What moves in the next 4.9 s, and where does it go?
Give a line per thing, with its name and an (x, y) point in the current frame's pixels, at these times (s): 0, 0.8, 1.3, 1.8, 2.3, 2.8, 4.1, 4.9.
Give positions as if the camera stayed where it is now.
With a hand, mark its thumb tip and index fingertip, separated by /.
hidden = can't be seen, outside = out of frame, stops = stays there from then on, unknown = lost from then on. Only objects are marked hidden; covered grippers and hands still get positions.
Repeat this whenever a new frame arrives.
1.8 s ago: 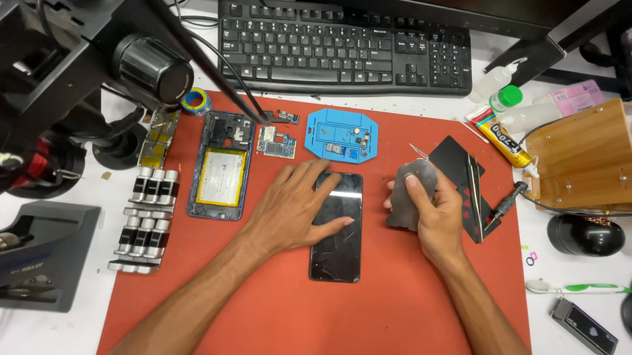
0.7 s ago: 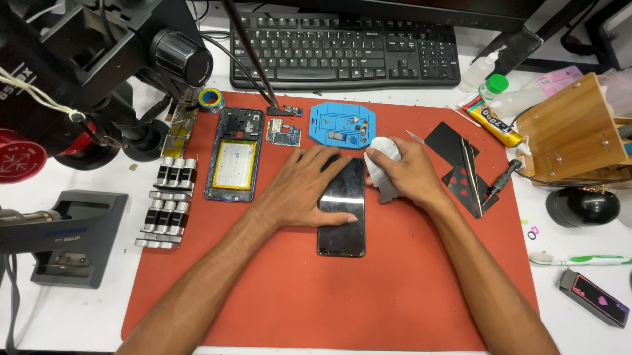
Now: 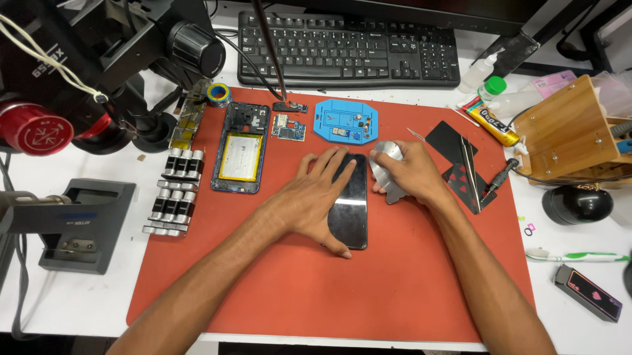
thin metal pry tool: (389, 172) (387, 172) (386, 174) (389, 176) (388, 174) (387, 173) (383, 205) (393, 215)
right hand: (371, 157)/(372, 166) (368, 164)/(371, 171) (359, 167)/(370, 171) (367, 168)/(373, 175) (369, 163)/(372, 171) (358, 171)/(368, 174) (358, 198)/(367, 201) (374, 212)/(376, 224)

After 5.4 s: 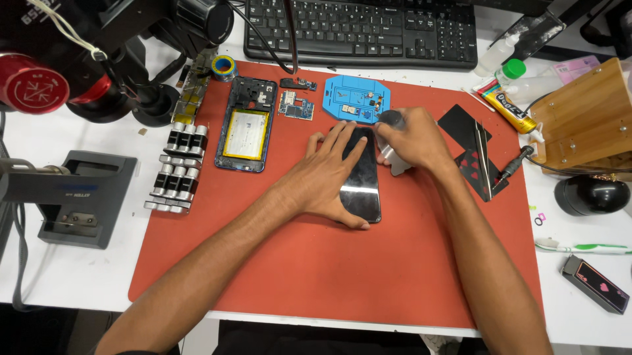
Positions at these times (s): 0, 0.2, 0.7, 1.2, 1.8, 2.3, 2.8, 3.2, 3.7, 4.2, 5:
thin metal pry tool: (393, 142) (392, 143) (392, 144) (390, 155) (391, 161) (391, 181) (392, 197) (391, 215) (400, 241) (404, 149) (397, 151)
right hand: (370, 138)/(376, 141) (368, 137)/(375, 140) (367, 135)/(378, 139) (374, 143)/(380, 146) (375, 150)/(382, 154) (373, 173)/(383, 182) (377, 187)/(381, 201) (377, 203)/(383, 220) (383, 229)/(385, 244) (387, 133)/(388, 142) (375, 138)/(376, 145)

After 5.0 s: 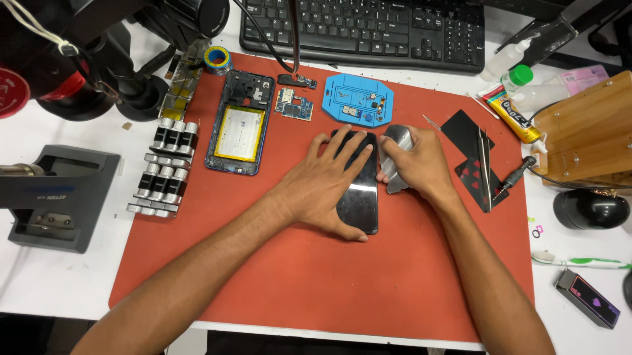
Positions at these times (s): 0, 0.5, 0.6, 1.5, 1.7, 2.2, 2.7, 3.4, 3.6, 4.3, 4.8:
thin metal pry tool: (397, 159) (395, 156) (395, 156) (393, 161) (397, 153) (397, 148) (394, 151) (394, 167) (393, 171) (393, 193) (394, 213)
right hand: (375, 144)/(375, 151) (375, 139)/(378, 147) (373, 140)/(378, 147) (373, 149)/(384, 152) (375, 147)/(383, 152) (369, 135)/(381, 148) (368, 140)/(381, 145) (372, 156)/(381, 160) (375, 158)/(384, 159) (378, 176)/(387, 188) (377, 197)/(383, 212)

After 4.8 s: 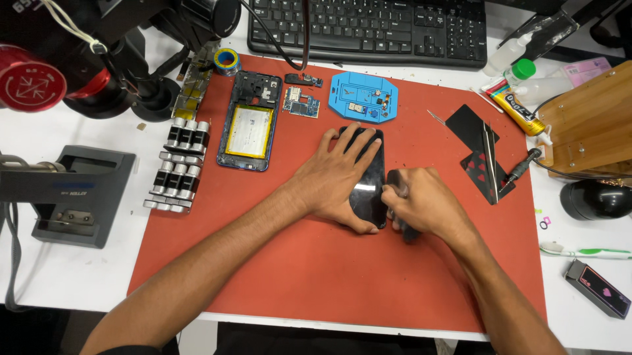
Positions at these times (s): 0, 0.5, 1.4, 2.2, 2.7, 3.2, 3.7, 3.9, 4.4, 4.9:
thin metal pry tool: (401, 205) (402, 225) (412, 160) (404, 145) (401, 150) (403, 151) (402, 146) (404, 152) (402, 190) (406, 147)
right hand: (385, 190)/(391, 205) (384, 211)/(392, 229) (387, 150)/(395, 164) (381, 134)/(389, 147) (376, 142)/(390, 149) (379, 143)/(390, 151) (376, 133)/(391, 143) (381, 141)/(394, 153) (384, 177)/(393, 189) (385, 133)/(391, 146)

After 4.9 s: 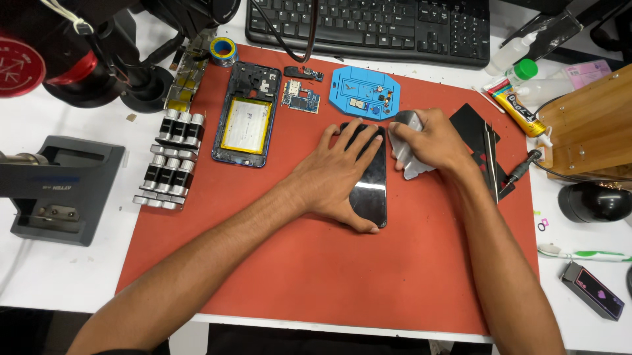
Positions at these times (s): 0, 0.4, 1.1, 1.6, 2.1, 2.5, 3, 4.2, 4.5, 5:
thin metal pry tool: (408, 145) (407, 144) (403, 146) (404, 150) (404, 161) (404, 163) (407, 156) (425, 132) (408, 146) (409, 144)
right hand: (387, 130)/(392, 144) (384, 131)/(389, 144) (377, 134)/(392, 141) (378, 144)/(392, 154) (381, 151)/(392, 159) (382, 157)/(396, 165) (381, 150)/(384, 158) (402, 112)/(410, 113) (392, 127)/(398, 129) (383, 124)/(388, 133)

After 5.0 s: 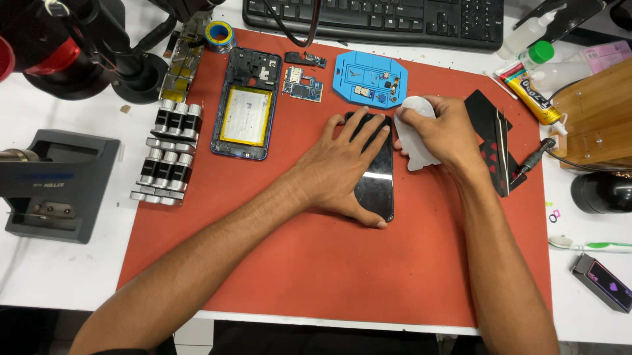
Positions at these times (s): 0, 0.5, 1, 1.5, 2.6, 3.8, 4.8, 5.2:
thin metal pry tool: (417, 133) (415, 134) (414, 134) (412, 133) (411, 170) (415, 224) (422, 140) (415, 133)
right hand: (389, 112)/(395, 121) (389, 118)/(395, 124) (385, 115)/(395, 120) (383, 126)/(395, 132) (386, 161)/(395, 170) (393, 208)/(400, 229) (391, 129)/(398, 135) (386, 121)/(394, 131)

